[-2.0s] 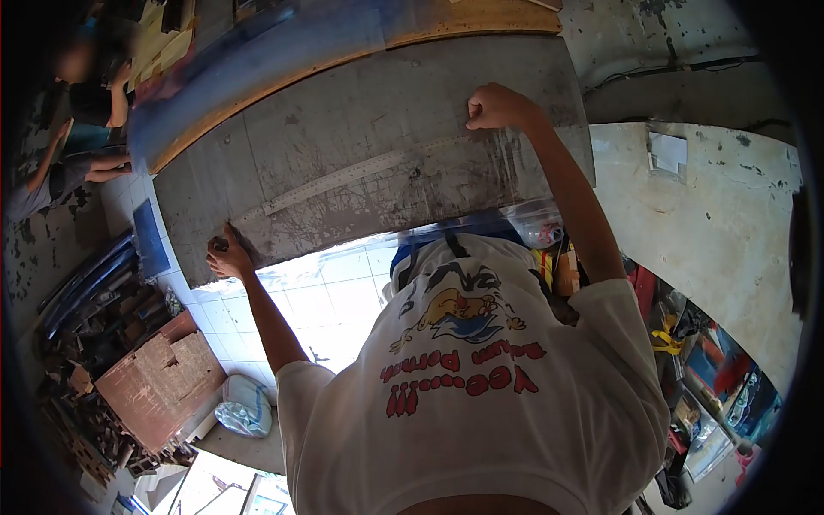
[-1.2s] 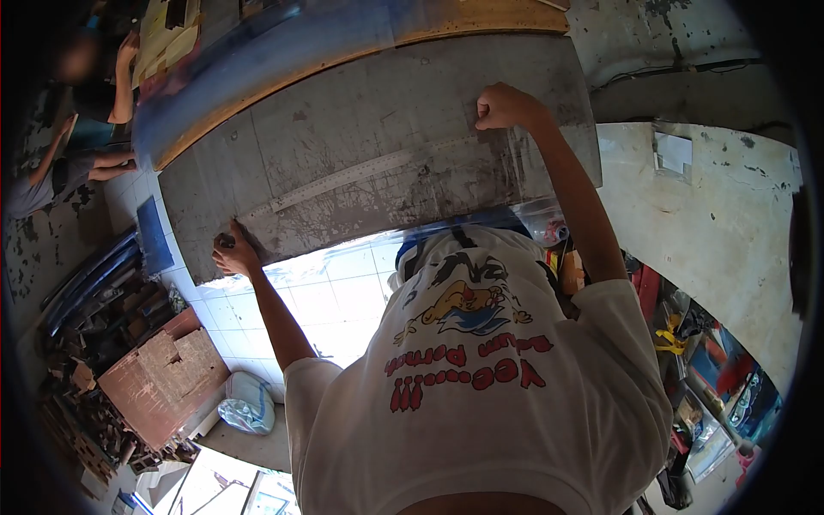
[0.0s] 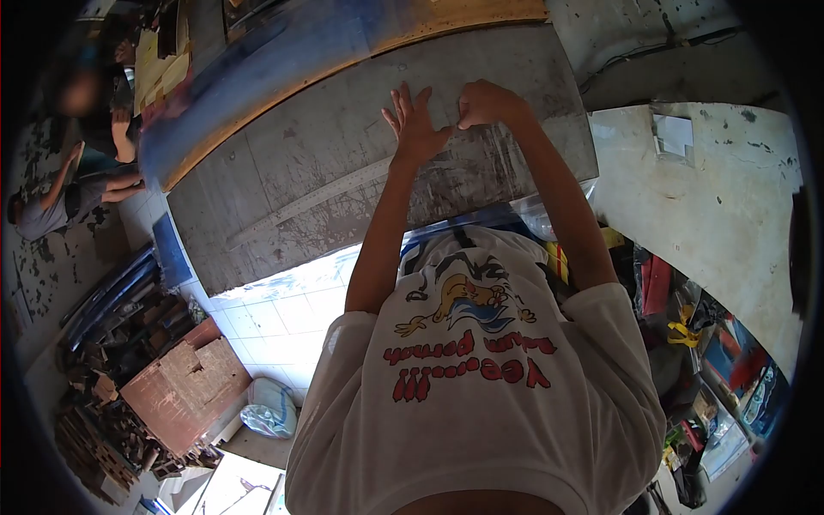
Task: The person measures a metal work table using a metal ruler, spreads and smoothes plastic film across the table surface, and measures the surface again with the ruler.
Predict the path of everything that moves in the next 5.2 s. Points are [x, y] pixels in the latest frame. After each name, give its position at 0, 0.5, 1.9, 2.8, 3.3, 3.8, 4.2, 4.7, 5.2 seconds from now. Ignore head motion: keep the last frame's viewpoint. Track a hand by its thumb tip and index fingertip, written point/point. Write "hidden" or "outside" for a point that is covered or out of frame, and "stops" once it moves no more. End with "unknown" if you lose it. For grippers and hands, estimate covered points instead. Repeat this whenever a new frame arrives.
long metal ruler: [342, 184] [342, 184] [487, 138] [555, 132] [555, 144] [599, 145] [604, 139] [627, 90] [570, 77]
right hand: [467, 128]/[469, 116] [469, 130]/[468, 116] [531, 140]/[525, 123] [599, 132]/[602, 123] [611, 133]/[621, 134] [656, 143]/[670, 147] [667, 134]/[682, 141] [689, 86]/[701, 90] [628, 75]/[635, 74]

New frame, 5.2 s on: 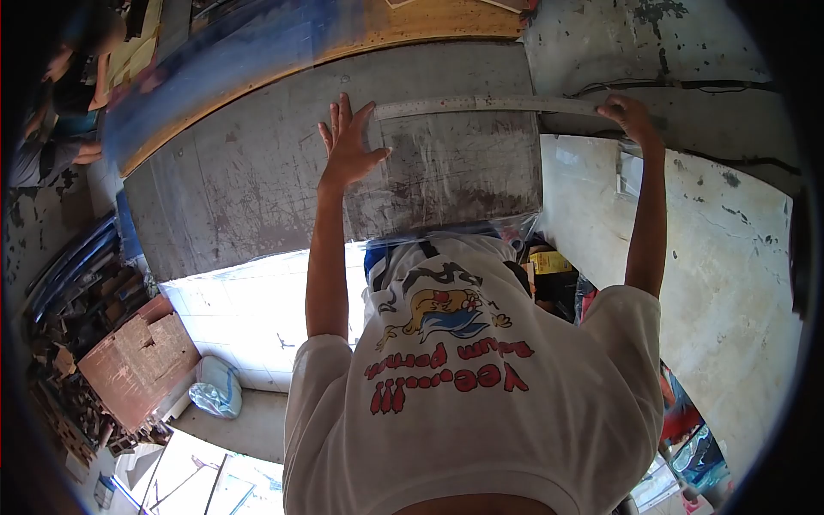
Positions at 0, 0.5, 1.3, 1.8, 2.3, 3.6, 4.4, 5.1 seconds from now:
long metal ruler: [533, 103] [524, 110] [530, 105] [524, 102] [531, 108] [529, 127] stops
left hand: [388, 153]/[373, 104] [387, 153]/[375, 106] [387, 149]/[368, 99] [387, 150]/[369, 100] [387, 150]/[378, 110] [387, 150]/[386, 119] [386, 151]/[388, 132] [386, 147]/[388, 136]
right hand: [599, 110]/[608, 110] [570, 111]/[580, 112] [569, 102]/[578, 100] [549, 97]/[562, 101] [562, 103]/[571, 107] [550, 127]/[559, 125] [547, 126]/[555, 120] [547, 124]/[557, 118]

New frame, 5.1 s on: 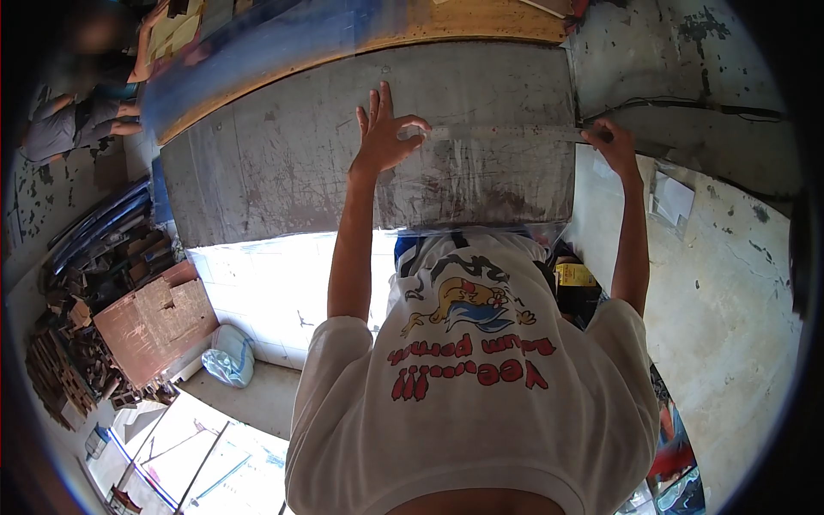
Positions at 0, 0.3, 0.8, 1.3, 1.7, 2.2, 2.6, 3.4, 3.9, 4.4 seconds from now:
right hand: [585, 134]/[595, 129] [585, 134]/[594, 130] [584, 134]/[594, 132] [581, 135]/[590, 127] [509, 151]/[512, 130] [458, 159]/[460, 138] [453, 155]/[459, 137] [453, 155]/[448, 140] [452, 159]/[436, 138] [453, 159]/[441, 136]

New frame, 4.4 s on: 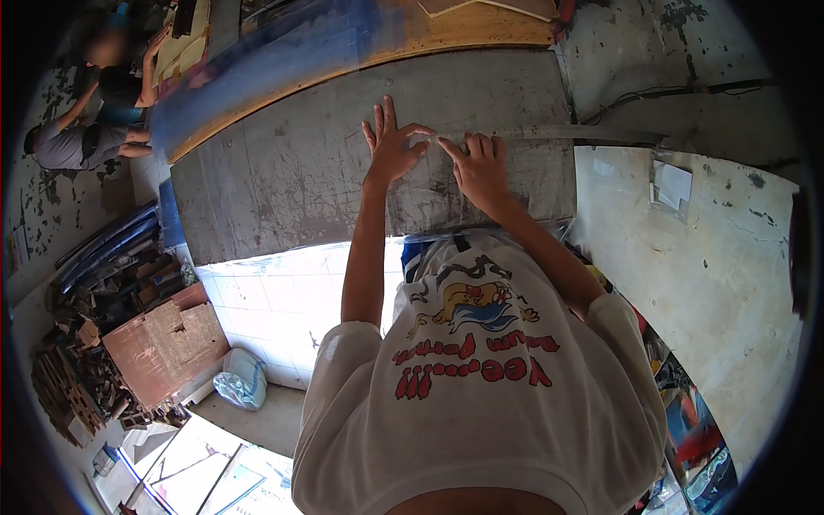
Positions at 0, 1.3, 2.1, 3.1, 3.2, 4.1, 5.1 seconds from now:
right hand: [458, 163]/[445, 141] [458, 167]/[466, 138] [464, 169]/[473, 138] [478, 167]/[483, 136] [479, 167]/[484, 137] [488, 169]/[498, 137] [493, 169]/[509, 136]

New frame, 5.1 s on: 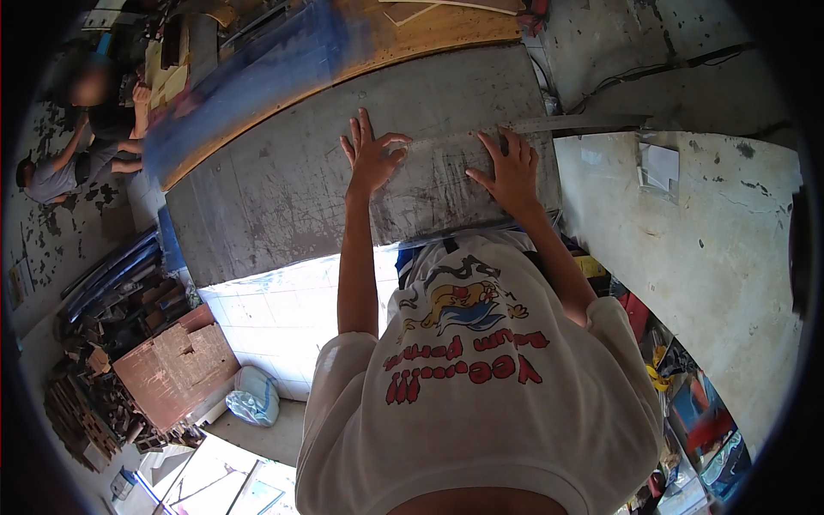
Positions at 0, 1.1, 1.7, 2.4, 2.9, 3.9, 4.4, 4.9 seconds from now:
right hand: [471, 170]/[483, 135] [478, 171]/[500, 132] unknown

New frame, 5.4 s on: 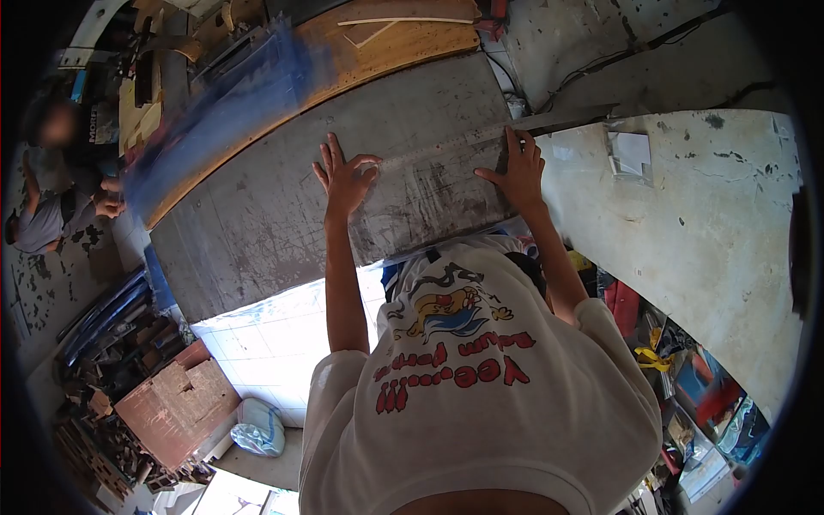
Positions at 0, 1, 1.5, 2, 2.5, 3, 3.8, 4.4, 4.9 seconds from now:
long metal ruler: [503, 129] [503, 129] [502, 133] [507, 134] [501, 126] [423, 119] outside outside outside
right hand: [477, 172]/[512, 129] [492, 158]/[512, 128] [511, 150]/[515, 126] [519, 136]/[519, 120] [515, 121]/[531, 120] [467, 116]/[483, 101] [492, 49]/[501, 63] [435, 22]/[447, 22] [436, 49]/[445, 48]

